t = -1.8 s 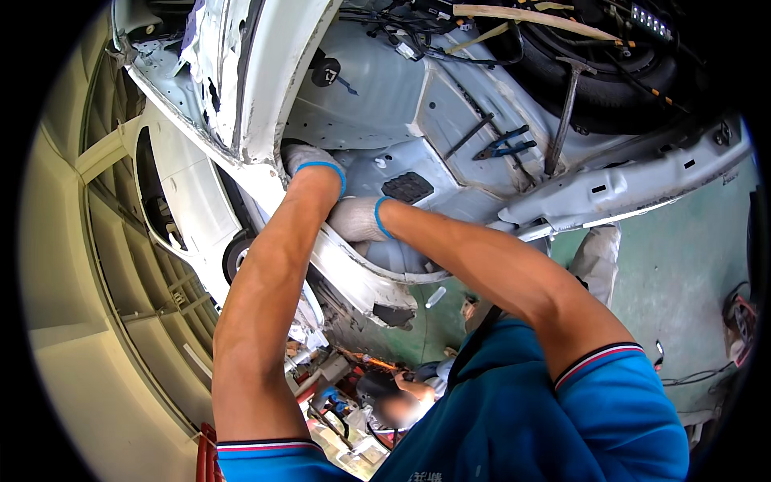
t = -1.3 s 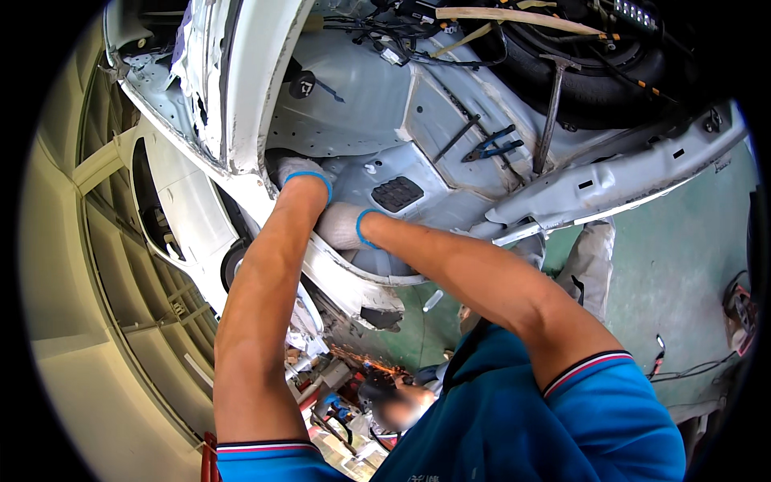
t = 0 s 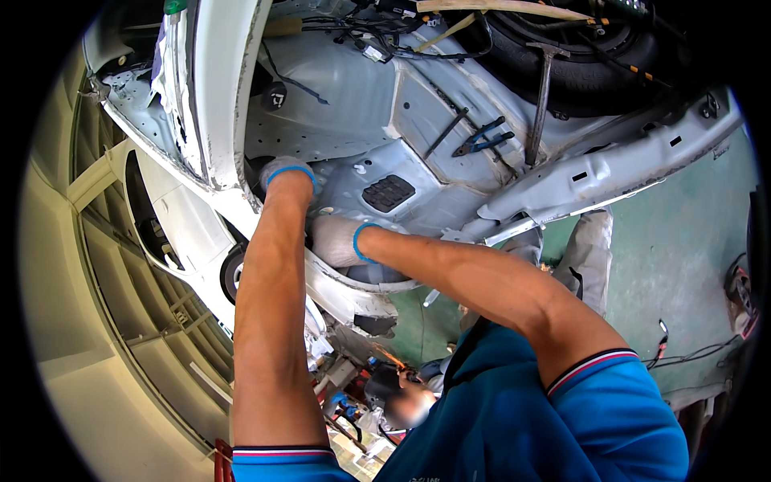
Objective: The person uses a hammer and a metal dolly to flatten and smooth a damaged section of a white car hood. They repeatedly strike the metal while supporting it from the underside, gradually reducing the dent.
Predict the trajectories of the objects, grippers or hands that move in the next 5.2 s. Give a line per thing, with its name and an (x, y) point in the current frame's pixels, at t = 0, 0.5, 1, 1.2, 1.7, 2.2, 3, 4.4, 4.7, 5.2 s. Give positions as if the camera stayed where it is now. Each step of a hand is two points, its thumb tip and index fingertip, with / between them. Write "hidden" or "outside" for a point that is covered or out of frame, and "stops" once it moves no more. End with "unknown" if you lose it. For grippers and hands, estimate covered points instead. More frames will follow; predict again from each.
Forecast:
shiny steel bar dolly: hidden hidden hidden hidden (414, 128) (401, 137) stops
left hand: (297, 176)/(293, 174) (298, 174)/(294, 172) (300, 173)/(295, 167) (348, 168)/(340, 151) (321, 272)/(309, 253) (319, 264)/(310, 249) (293, 249)/(255, 236) (390, 290)/(403, 276) (379, 307)/(390, 292) (321, 273)/(282, 265)
right hand: (312, 258)/(317, 253) (315, 265)/(322, 258) (307, 254)/(320, 250) (297, 223)/(300, 207) (418, 153)/(428, 145) (434, 151)/(446, 151) (570, 147)/(579, 144) (616, 188)/(615, 165) (606, 166)/(611, 157) (587, 135)/(591, 128)

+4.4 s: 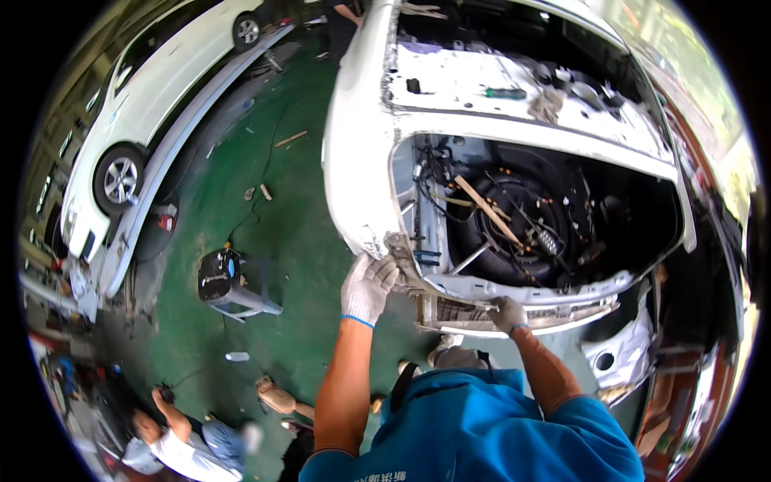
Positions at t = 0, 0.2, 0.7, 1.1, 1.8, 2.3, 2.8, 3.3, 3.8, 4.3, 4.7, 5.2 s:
shiny steel bar dolly: (406, 208) (406, 208) (406, 208) (406, 208) (406, 208) (421, 199) (439, 187) (408, 189) (405, 195) (405, 198) (409, 189) (402, 209)
left hand: (361, 252)/(376, 252) (346, 253)/(362, 252) (352, 199)/(329, 169) (358, 192)/(333, 164) (362, 187)/(333, 163) (368, 193)/(332, 160) (369, 177)/(345, 154) stops
right hand: (490, 309)/(493, 302) (490, 296)/(493, 297) (487, 280)/(489, 281) (462, 270)/(462, 278) (423, 240)/(424, 238) (399, 214)/(406, 214) (464, 165)/(458, 180) (442, 160)/(440, 175) (427, 163)/(424, 174) (432, 168)/(434, 185) (438, 154)/(440, 170) (428, 177)/(430, 189)

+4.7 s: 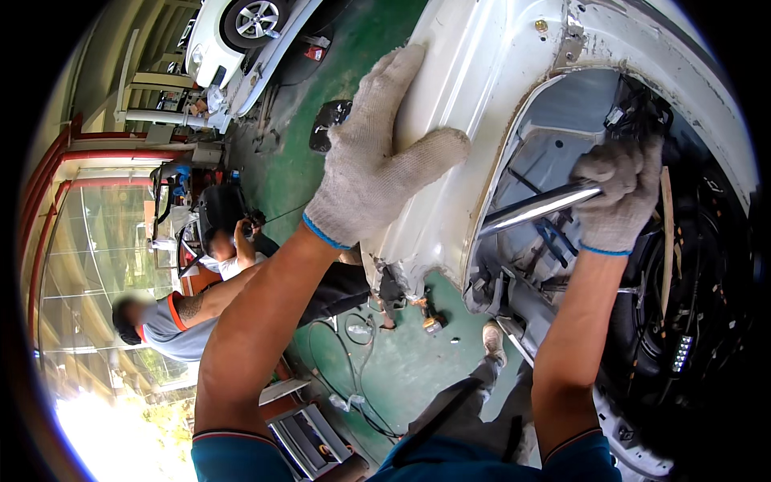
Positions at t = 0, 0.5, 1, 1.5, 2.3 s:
shiny steel bar dolly: (538, 207) (514, 218) (493, 222) (497, 224) hidden
left hand: (458, 149)/(411, 62) (455, 145)/(415, 60) (432, 128)/(408, 57) (447, 123)/(406, 57) (393, 223)/(394, 186)
right hand: (655, 138)/(643, 176) (619, 157)/(609, 185) (596, 163)/(584, 184) (621, 187)/(610, 207) (625, 195)/(610, 183)

